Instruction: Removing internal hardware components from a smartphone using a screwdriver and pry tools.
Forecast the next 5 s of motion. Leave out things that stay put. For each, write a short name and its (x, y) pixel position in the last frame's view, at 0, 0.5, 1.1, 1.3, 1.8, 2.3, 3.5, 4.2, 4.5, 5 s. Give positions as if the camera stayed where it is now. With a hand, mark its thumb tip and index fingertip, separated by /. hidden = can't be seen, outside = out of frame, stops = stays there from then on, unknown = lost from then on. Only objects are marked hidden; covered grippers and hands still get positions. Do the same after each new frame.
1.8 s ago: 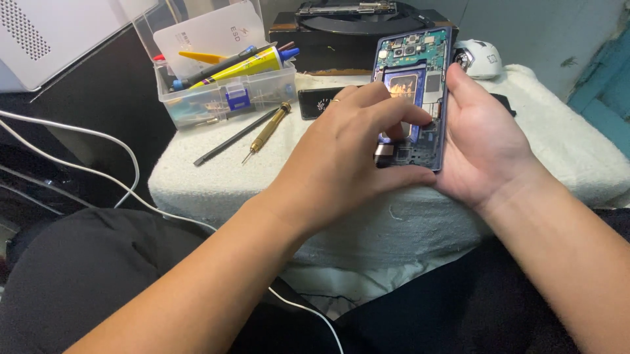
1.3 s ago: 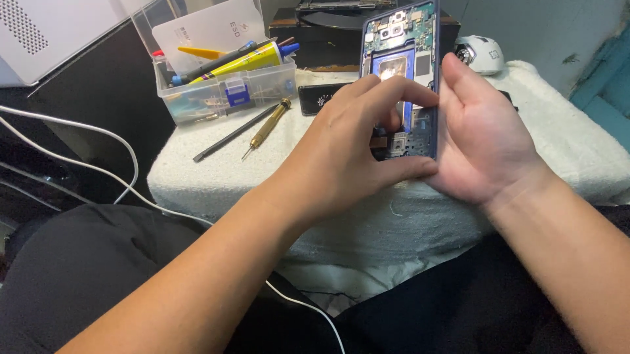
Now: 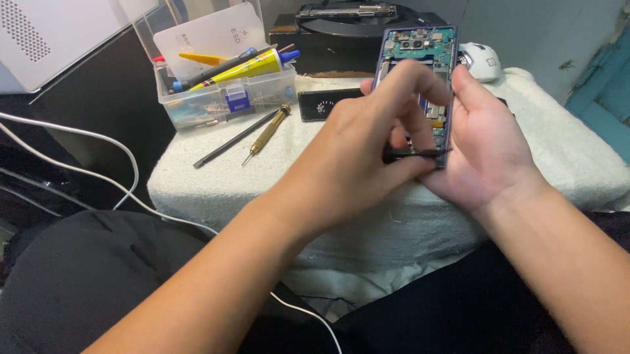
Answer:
opened blue smartphone: (415, 96) (417, 97) (427, 94) (457, 95) (437, 95) (412, 109) (406, 102) (404, 149) stops
black loudspeaker module: (418, 152) (319, 69) (336, 95) (344, 101) (367, 104) stops
left hand: (416, 168)/(438, 113) (315, 69)/(315, 66) (324, 103)/(317, 95) (326, 111)/(332, 105) (337, 81)/(359, 70) (380, 95)/(366, 70) (390, 99)/(362, 105) outside/(255, 44) (188, 15)/(213, 34) (174, 21)/(155, 50)
right hand: (452, 63)/(380, 73) (462, 55)/(390, 64) (485, 55)/(396, 63) (497, 64)/(441, 49) (484, 54)/(410, 57) (449, 55)/(376, 72) (402, 150)/(397, 83) (409, 185)/(386, 122) (408, 185)/(389, 120) (477, 78)/(472, 79)

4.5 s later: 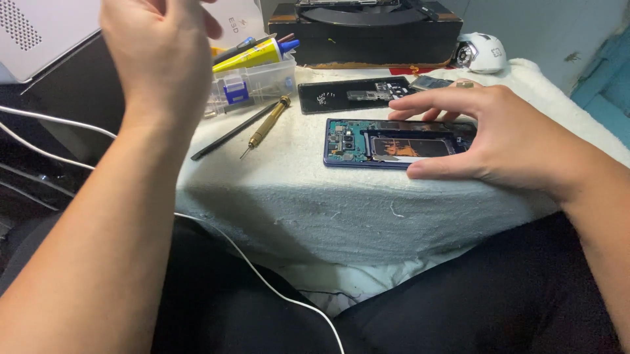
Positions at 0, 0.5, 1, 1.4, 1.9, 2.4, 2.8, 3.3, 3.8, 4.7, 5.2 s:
opened blue smartphone: (407, 143) (407, 143) (407, 143) (407, 143) (407, 143) (407, 143) (407, 143) (404, 143) (393, 138) stops
silver phone battery: (433, 84) (433, 84) (446, 89) (447, 88) (448, 87) (443, 85) (471, 73) (485, 52) (420, 111) (399, 122) (404, 131)
left hand: outside/(213, 20) (173, 6)/(153, 36) outside/(172, 40) outside/(249, 15) (250, 8)/(276, 29) (407, 112)/(394, 102) (396, 88)/(358, 137) (370, 170)/(369, 114) (346, 126)/(339, 83) (374, 139)/(370, 97) (381, 146)/(376, 100)
right hand: (413, 176)/(393, 110) (484, 67)/(479, 67) (454, 99)/(461, 86) (453, 100)/(464, 84) (454, 99)/(470, 78) (462, 90)/(470, 79) (475, 77)/(477, 70) (491, 64)/(503, 44) (446, 120)/(446, 100) (477, 104)/(459, 71) (439, 139)/(423, 94)

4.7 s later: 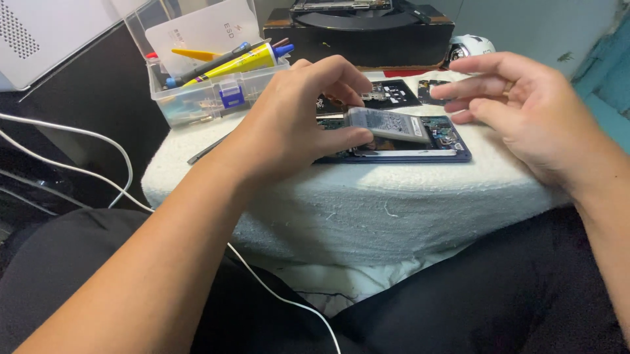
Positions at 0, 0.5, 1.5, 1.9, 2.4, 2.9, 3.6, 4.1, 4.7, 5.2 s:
silver phone battery: (388, 125) (392, 132) (368, 138) (368, 138) (368, 138) (368, 138) (368, 138) (368, 138) (368, 138) (393, 140)
left hand: (368, 141)/(363, 100) (375, 148)/(369, 103) (299, 61)/(313, 47) (293, 92)/(315, 91) (279, 91)/(307, 87) (280, 90)/(308, 88) (281, 92)/(309, 92) (287, 91)/(310, 93) (286, 94)/(312, 93) (330, 81)/(311, 78)
right hand: (469, 105)/(451, 74) (432, 140)/(416, 96) (404, 158)/(395, 135) (374, 145)/(364, 122) (339, 146)/(332, 126) (340, 152)/(333, 127) (344, 152)/(335, 127) (343, 154)/(334, 123) (342, 153)/(338, 122) (356, 158)/(354, 112)

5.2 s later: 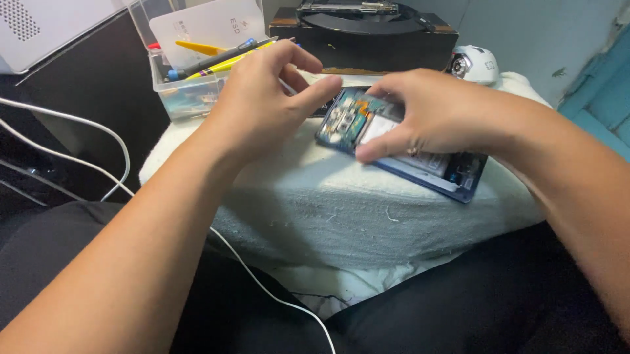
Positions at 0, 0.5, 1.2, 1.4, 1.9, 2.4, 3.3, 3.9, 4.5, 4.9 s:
opened blue smartphone: (399, 144) (392, 102) (386, 98) (387, 98) (385, 99) (388, 98) (392, 100) (389, 110) (369, 105) (383, 104)
silver phone battery: (399, 145) (386, 109) (380, 105) (381, 106) (380, 105) (382, 106) (387, 110) (381, 117) (360, 105) (361, 113)
left hand: (338, 83)/(319, 79) (378, 76)/(379, 71) (381, 68)/(378, 32) (382, 70)/(382, 33) (381, 68)/(380, 34) (384, 66)/(383, 32) (388, 72)/(386, 28) (383, 79)/(381, 39) (360, 68)/(354, 36) (376, 75)/(369, 26)
right hand: (360, 161)/(359, 115) (375, 69)/(383, 42) (418, 28)/(413, 44) (418, 34)/(414, 43) (416, 30)/(408, 31) (423, 35)/(420, 38) (426, 42)/(410, 43) (421, 43)/(416, 47) (414, 51)/(368, 38) (426, 83)/(388, 29)

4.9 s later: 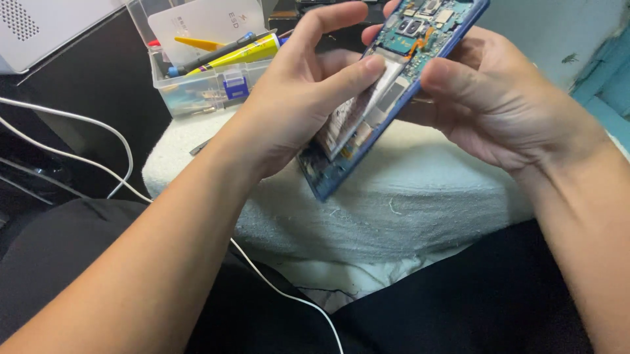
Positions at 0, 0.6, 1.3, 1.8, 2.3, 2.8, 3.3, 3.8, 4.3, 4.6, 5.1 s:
opened blue smartphone: (384, 93) (418, 48) (418, 45) (409, 44) (407, 46) (407, 45) (420, 34) (430, 29) (395, 70) (402, 91) (399, 94)
silver phone battery: (362, 103) (354, 78) hidden hidden hidden hidden (358, 61) (359, 69) (381, 66) (391, 91) (394, 97)
left hand: (376, 64)/(369, 14) (403, 51)/(419, 35) (405, 45)/(416, 37) (403, 25)/(402, 25) (399, 20)/(393, 34) (400, 25)/(399, 25) (407, 27)/(405, 32) (408, 29)/(418, 22) (377, 61)/(383, 59) (393, 88)/(362, 83) (401, 90)/(362, 89)
right hand: (429, 70)/(388, 16) (406, 66)/(397, 19) (400, 75)/(400, 14) (384, 78)/outside (378, 79)/(405, 9) (381, 75)/(406, 5) (376, 61)/(392, 9) (388, 54)/(402, 8) (458, 7)/(419, 15) (444, 44)/(430, 39) (437, 30)/(416, 40)

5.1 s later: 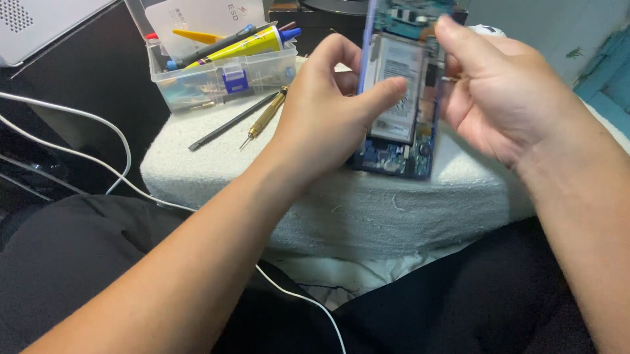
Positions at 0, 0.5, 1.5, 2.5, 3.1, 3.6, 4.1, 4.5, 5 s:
opened blue smartphone: (402, 87) (437, 102) (403, 133) (403, 133) (403, 133) (405, 132) (382, 132) stops
black loudspeaker module: hidden hidden (361, 86) (373, 40) (413, 107) (392, 104) (406, 115) (421, 116) (419, 118)
silver phone battery: (396, 90) (394, 103) (389, 129) stops
left hand: (403, 83)/(363, 82) (399, 106)/(387, 89) (268, 46)/(294, 33) (371, 62)/(360, 12) (397, 97)/(400, 70) (367, 94)/(362, 85) (381, 103)/(378, 99) (402, 104)/(392, 100) (398, 107)/(393, 113)
right hand: (441, 21)/(419, 31) (406, 100)/(393, 102) (363, 91)/(359, 86) (406, 29)/outside (408, 93)/(391, 112) (471, 94)/(457, 106) (447, 113)/(439, 108) (443, 116)/(433, 107) (437, 123)/(421, 106)

